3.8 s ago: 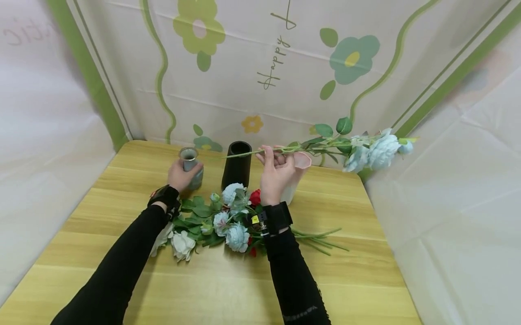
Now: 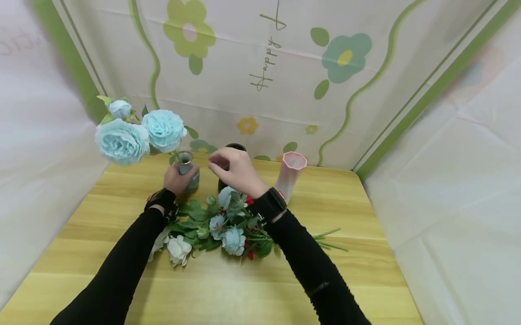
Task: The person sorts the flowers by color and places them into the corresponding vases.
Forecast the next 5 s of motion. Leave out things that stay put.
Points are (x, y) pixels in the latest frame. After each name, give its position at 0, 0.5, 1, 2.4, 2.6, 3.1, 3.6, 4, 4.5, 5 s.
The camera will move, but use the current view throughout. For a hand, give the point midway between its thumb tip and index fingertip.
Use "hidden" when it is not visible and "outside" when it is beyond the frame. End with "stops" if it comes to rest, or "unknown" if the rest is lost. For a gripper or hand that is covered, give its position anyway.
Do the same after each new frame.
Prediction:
light blue flower stem: (242, 236) (242, 236) (242, 236) (245, 232) (245, 228) (245, 217) (250, 205) (260, 190) (300, 152) (336, 147)
right hand: (208, 163) (254, 185) (283, 209) (289, 234) (287, 231) (289, 219) (292, 211) (296, 203) (301, 195) (300, 196)

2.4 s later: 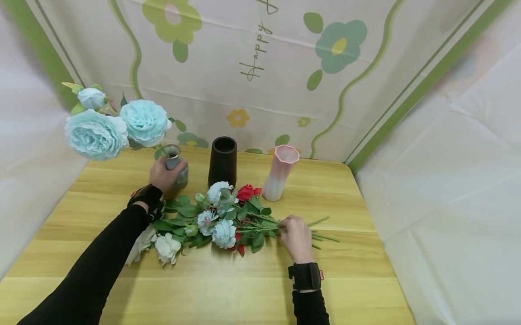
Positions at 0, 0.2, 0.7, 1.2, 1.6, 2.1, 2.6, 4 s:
light blue flower stem: (234, 227) (234, 224) (233, 213) (238, 200) (248, 185) (291, 145) (329, 140) hidden
right hand: (280, 229) (278, 227) (279, 214) (283, 206) (287, 199) (292, 190) (291, 190) unknown

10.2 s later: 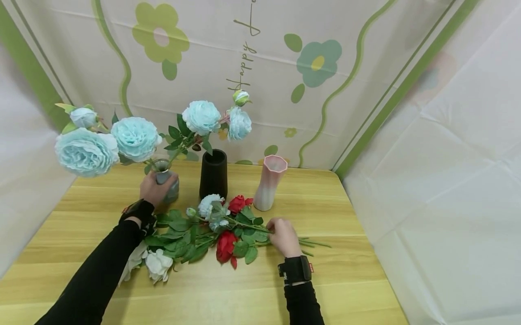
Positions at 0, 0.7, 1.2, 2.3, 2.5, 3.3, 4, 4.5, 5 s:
light blue flower stem: (225, 218) (224, 219) (228, 211) (241, 179) (251, 169) (289, 168) (323, 167) (311, 163) (301, 157)
right hand: (267, 234) (267, 228) (270, 220) (279, 203) (281, 201) unknown

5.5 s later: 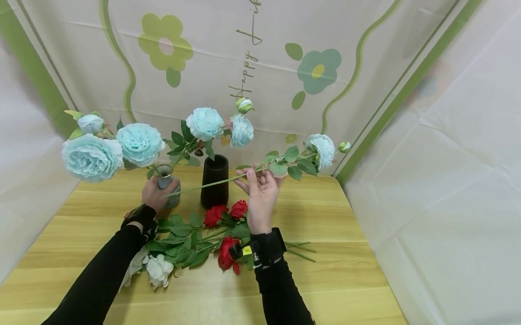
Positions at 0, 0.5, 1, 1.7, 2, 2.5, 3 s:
light blue flower stem: (294, 161) (290, 161) (282, 164) (264, 164) (260, 162) (248, 155) (220, 149)
right hand: (249, 168) (243, 163) (232, 163) (218, 171) (213, 168) (203, 163) (182, 160)

